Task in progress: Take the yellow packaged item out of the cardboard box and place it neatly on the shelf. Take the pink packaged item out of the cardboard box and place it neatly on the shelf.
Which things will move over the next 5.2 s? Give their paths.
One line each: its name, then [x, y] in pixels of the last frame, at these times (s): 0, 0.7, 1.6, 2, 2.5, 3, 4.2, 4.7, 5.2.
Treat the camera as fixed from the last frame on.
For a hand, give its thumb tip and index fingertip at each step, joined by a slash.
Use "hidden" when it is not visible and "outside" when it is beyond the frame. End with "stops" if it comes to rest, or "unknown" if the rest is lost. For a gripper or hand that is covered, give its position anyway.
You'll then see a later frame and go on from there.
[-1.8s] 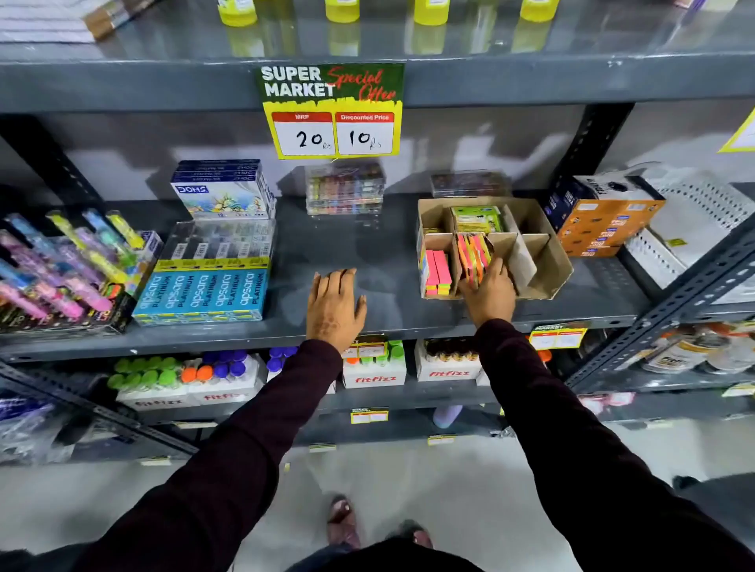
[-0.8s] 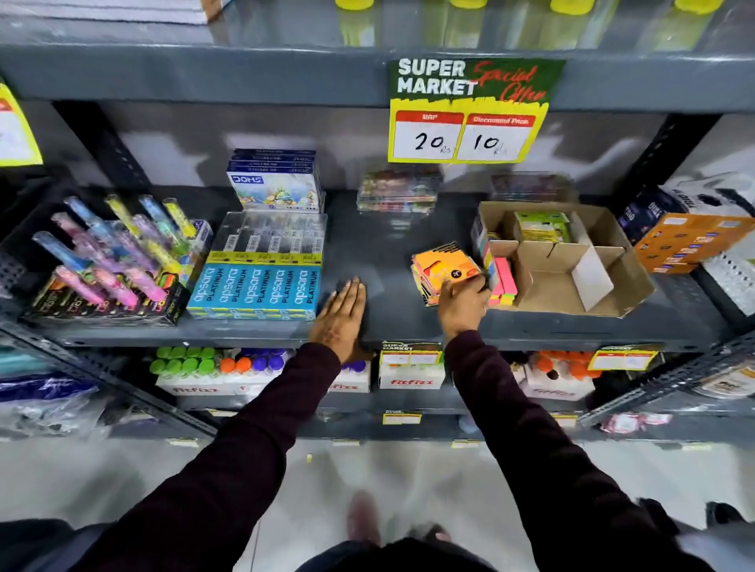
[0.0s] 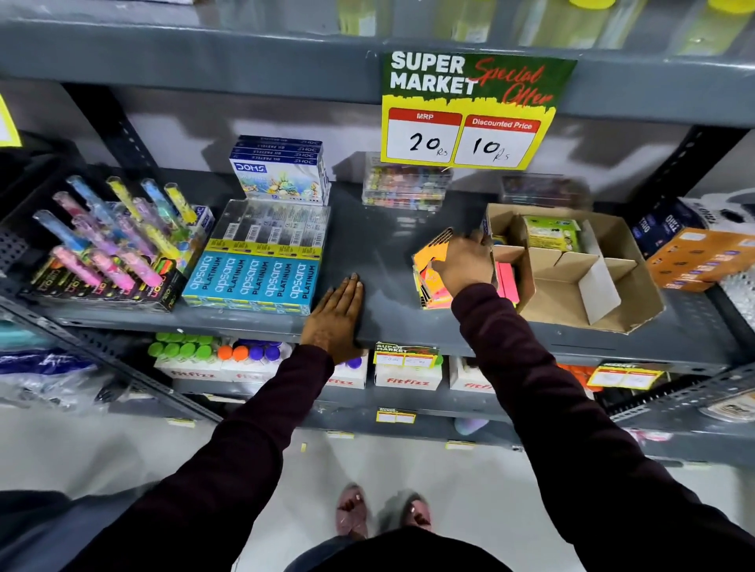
orange sticky note pack: [432, 262] [374, 242] [363, 241] [363, 241] [363, 241] [363, 241] [363, 241] [363, 241] hidden
pink sticky note pack: hidden [459, 267] [439, 270] [427, 238] [420, 236] stops
yellow sticky note pack: hidden hidden hidden [438, 281] [438, 281] [415, 267] [387, 294] stops
orange sticky note pack: hidden hidden hidden hidden hidden [437, 293] [429, 282] [388, 240] [366, 239]
right hand: [435, 261]/[460, 241] [398, 242]/[393, 230] [436, 273]/[460, 254] [450, 228]/[450, 227] [428, 258]/[448, 245] [423, 251]/[429, 254] [444, 278]/[451, 262] [403, 225]/[401, 223] [395, 234]/[392, 240]

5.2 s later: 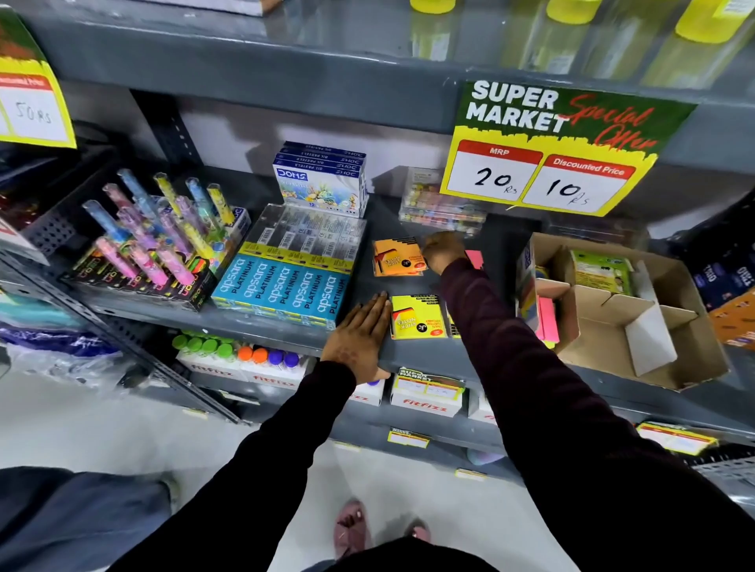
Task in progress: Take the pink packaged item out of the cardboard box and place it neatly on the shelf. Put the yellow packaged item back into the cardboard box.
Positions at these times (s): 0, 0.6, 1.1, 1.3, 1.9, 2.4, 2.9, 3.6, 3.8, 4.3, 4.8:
pink sticky note pack: [461, 313] [467, 311] [464, 263] stops
yellow sticky note pack: hidden hidden [471, 317] [471, 317] [463, 312] [416, 317] [417, 313] [557, 293] [615, 319] [594, 336] [574, 355]
left hand: [392, 353]/[387, 297] [390, 376]/[385, 302] [399, 368]/[388, 296] [395, 370]/[388, 297] [397, 367]/[386, 296] [395, 368]/[387, 297] [396, 369]/[386, 298] [389, 366]/[384, 301] [393, 361]/[385, 298] [394, 370]/[385, 300] [391, 372]/[386, 302]
right hand: [431, 255]/[426, 260] [478, 317]/[492, 303] [493, 268]/[495, 266] [497, 272]/[502, 264] [469, 292]/[487, 293] [426, 303]/[442, 319] [422, 344]/[431, 290] [531, 305]/[574, 331] [589, 321]/[644, 319] [577, 348]/[601, 345] [599, 321]/[599, 314]

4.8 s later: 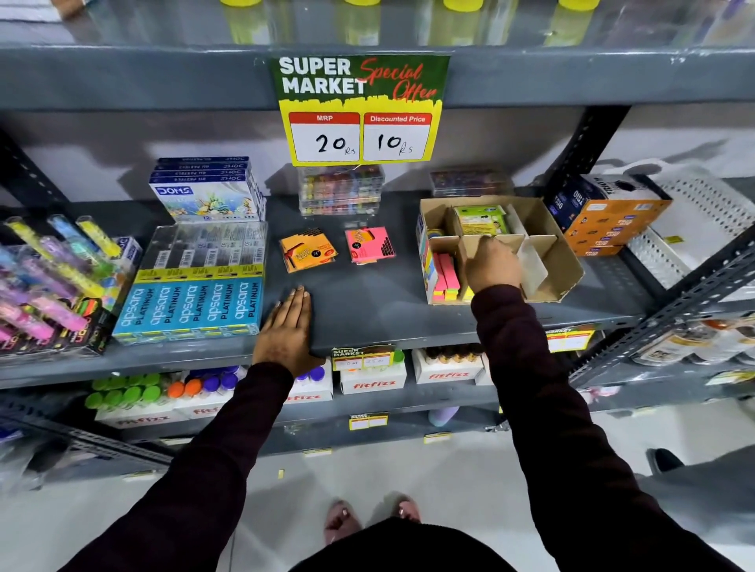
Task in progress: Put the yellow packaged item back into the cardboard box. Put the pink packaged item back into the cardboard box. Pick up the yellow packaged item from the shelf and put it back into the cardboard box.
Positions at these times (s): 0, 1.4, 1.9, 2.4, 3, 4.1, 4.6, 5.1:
orange sticky note pack: [307, 250] [307, 250] [307, 250] [307, 250] [307, 250] [301, 248] [333, 262] [350, 276]
pink sticky note pack: [369, 244] [493, 264] [487, 273] stops
right hand: [483, 258]/[484, 254] [470, 278]/[505, 274] [483, 295]/[502, 273] [446, 264]/[446, 233] [317, 267]/[341, 245] [291, 263]/[331, 241] [328, 289]/[357, 252] [348, 301]/[373, 273]

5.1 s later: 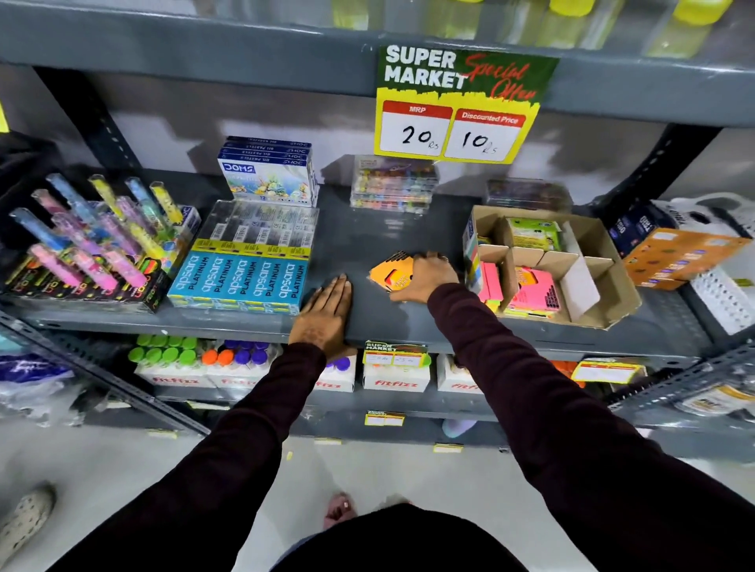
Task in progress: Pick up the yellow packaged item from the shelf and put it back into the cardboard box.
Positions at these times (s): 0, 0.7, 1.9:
orange sticky note pack: [394, 272] [403, 285] [534, 275]
left hand: [362, 346]/[346, 280] [331, 361]/[329, 309] [332, 379]/[326, 311]
right hand: [389, 296]/[417, 272] [395, 304]/[428, 274] [531, 281]/[568, 280]

